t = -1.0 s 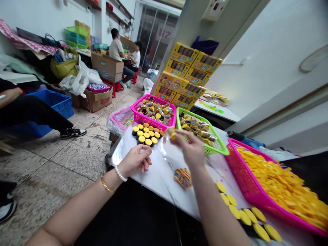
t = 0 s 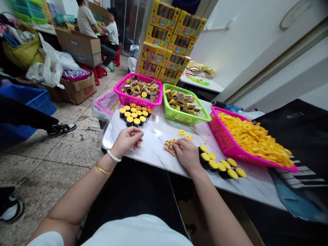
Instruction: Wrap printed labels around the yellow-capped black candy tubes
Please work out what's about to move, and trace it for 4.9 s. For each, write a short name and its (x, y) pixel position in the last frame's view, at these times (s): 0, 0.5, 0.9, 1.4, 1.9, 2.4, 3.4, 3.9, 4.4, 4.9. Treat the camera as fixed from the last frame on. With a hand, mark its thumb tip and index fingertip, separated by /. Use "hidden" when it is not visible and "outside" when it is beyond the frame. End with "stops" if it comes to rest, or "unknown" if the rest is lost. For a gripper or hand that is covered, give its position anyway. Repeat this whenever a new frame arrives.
printed label sleeve: (172, 146) (140, 136) (133, 130) (132, 132) (124, 135) (128, 132) (129, 128) (133, 128) (126, 128) (127, 130)
yellow-capped black candy tube: (142, 120) (142, 120) (142, 120) (142, 120) (142, 120) (143, 121) (143, 123) (141, 125) (131, 129) (131, 131)
left hand: (147, 133)/(142, 135) (141, 131)/(139, 134) (126, 129)/(129, 136) (126, 128)/(128, 137) (125, 132)/(119, 137) (127, 129)/(122, 132) (126, 127)/(123, 129) (131, 127)/(129, 128) (133, 128)/(132, 127) (133, 129)/(130, 127)
right hand: (173, 143)/(173, 147) (138, 133)/(140, 128) (134, 127)/(139, 123) (134, 131)/(140, 126) (140, 125)/(141, 124) (144, 124)/(142, 119) (147, 121)/(142, 118) (139, 125)/(142, 122) (134, 132)/(133, 123) (134, 133)/(134, 127)

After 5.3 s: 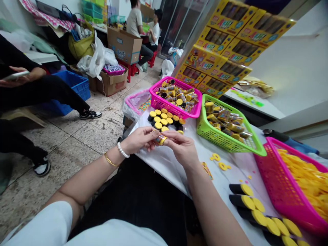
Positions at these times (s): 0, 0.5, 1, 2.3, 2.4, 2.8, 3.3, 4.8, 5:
printed label sleeve: hidden hidden hidden hidden hidden (199, 167) (154, 169) (143, 162) (146, 160)
left hand: (164, 134)/(159, 139) (165, 129)/(158, 142) (165, 135)/(159, 137) (167, 141)/(159, 142) (167, 141)/(159, 143) (167, 142)/(159, 143) (153, 164)/(151, 165) (140, 159)/(138, 161) (144, 158)/(138, 159)
right hand: (163, 142)/(164, 136) (162, 144)/(163, 137) (205, 120)/(212, 110) (180, 140)/(177, 131) (183, 143)/(182, 132) (199, 170)/(196, 173) (155, 169)/(160, 155) (162, 140)/(165, 144) (171, 136)/(174, 130)

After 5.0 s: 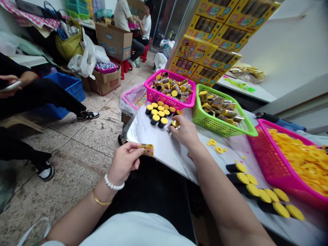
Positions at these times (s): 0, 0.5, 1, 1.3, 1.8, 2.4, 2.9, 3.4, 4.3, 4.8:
printed label sleeve: (148, 150) (162, 128) (159, 126) (159, 128) (160, 126) (156, 125) (166, 122) (162, 123) (163, 127) (161, 132)
yellow-capped black candy tube: (175, 124) (177, 127) (171, 126) (171, 127) (172, 127) (164, 126) (171, 123) (167, 124) (165, 129) (162, 133)
left hand: (146, 148)/(140, 150) (156, 128)/(158, 127) (155, 125)/(158, 124) (156, 125)/(156, 125) (157, 124)/(157, 125) (165, 127)/(159, 125) (169, 122)/(162, 122) (170, 126)/(165, 121) (165, 118)/(161, 129) (164, 119)/(160, 133)
right hand: (170, 126)/(172, 120) (182, 124)/(172, 120) (169, 128)/(171, 121) (168, 128)/(171, 123) (169, 128)/(168, 121) (165, 131)/(163, 120) (172, 128)/(168, 120) (164, 130)/(165, 125) (169, 129)/(168, 125) (165, 134)/(167, 129)

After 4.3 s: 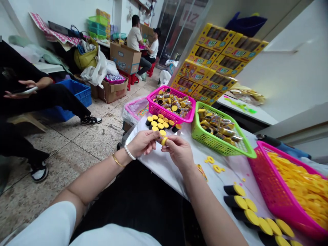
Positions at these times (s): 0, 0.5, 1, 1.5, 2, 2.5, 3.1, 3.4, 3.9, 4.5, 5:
printed label sleeve: hidden hidden hidden (195, 170) (192, 167) (153, 140) (149, 140) (149, 139) (145, 144) (149, 135) (151, 136)
left hand: (162, 130)/(159, 140) (162, 131)/(157, 144) (166, 136)/(160, 140) (169, 145)/(162, 143) (168, 146)/(161, 146) (153, 139)/(150, 141) (144, 139)/(144, 141) (147, 141)/(146, 141) (146, 142)/(142, 142) (148, 134)/(146, 134) (149, 134)/(148, 134)
right hand: (165, 141)/(166, 137) (162, 145)/(163, 141) (200, 125)/(205, 114) (196, 169)/(195, 174) (196, 165)/(195, 169) (151, 140)/(154, 141) (150, 138)/(150, 143) (149, 141)/(148, 145) (159, 133)/(164, 135) (162, 135)/(161, 133) (158, 136)/(163, 136)

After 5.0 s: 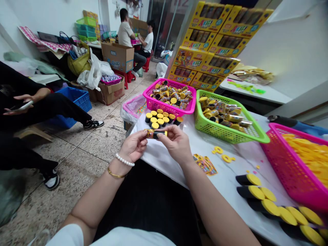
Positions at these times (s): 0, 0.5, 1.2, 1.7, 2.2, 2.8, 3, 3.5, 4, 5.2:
printed label sleeve: (150, 134) (151, 133) (150, 133) (152, 135) (148, 136) (150, 134) (153, 137) (154, 137) (153, 140) hidden
yellow-capped black candy tube: (160, 135) (162, 134) (161, 134) (164, 135) (155, 136) (154, 135) (155, 138) (157, 139) (155, 141) hidden
left hand: (148, 132)/(147, 132) (153, 132)/(150, 134) (151, 131)/(149, 134) (150, 132)/(149, 136) (154, 138)/(152, 132) (154, 135)/(152, 132) (157, 133)/(155, 133) (153, 130)/(154, 136) (156, 130)/(155, 136) (170, 148)/(166, 150)
right hand: (157, 134)/(163, 132) (158, 135)/(163, 131) (158, 134)/(163, 132) (161, 136)/(166, 131) (154, 141)/(156, 130) (154, 138)/(156, 135) (157, 136)/(155, 134) (159, 140)/(160, 136) (154, 143)/(155, 137) (167, 149)/(170, 146)

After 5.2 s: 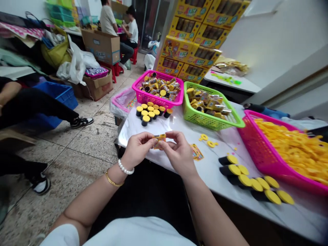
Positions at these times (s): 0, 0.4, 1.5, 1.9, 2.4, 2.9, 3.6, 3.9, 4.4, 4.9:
printed label sleeve: (160, 141) (154, 139) (132, 135) (135, 128) (161, 113) (183, 107) (179, 109) (180, 110) (186, 107) (178, 109)
yellow-capped black candy tube: (146, 120) (146, 120) (143, 120) (152, 120) (173, 111) (195, 106) (192, 105) (192, 108) (195, 105) (184, 109)
left hand: (161, 139)/(158, 141) (147, 138)/(147, 141) (130, 134)/(128, 138) (133, 126)/(130, 128) (157, 113)/(155, 112) (180, 109)/(179, 107) (180, 107)/(177, 109) (182, 107)/(176, 110) (184, 103)/(177, 106) (188, 109)/(183, 109)
right hand: (159, 140)/(161, 137) (153, 137)/(152, 144) (140, 121)/(150, 124) (154, 118)/(154, 115) (177, 108)/(178, 108) (200, 102)/(196, 108) (194, 106)/(196, 106) (195, 105)/(194, 109) (194, 108)/(199, 104) (183, 116)/(186, 108)

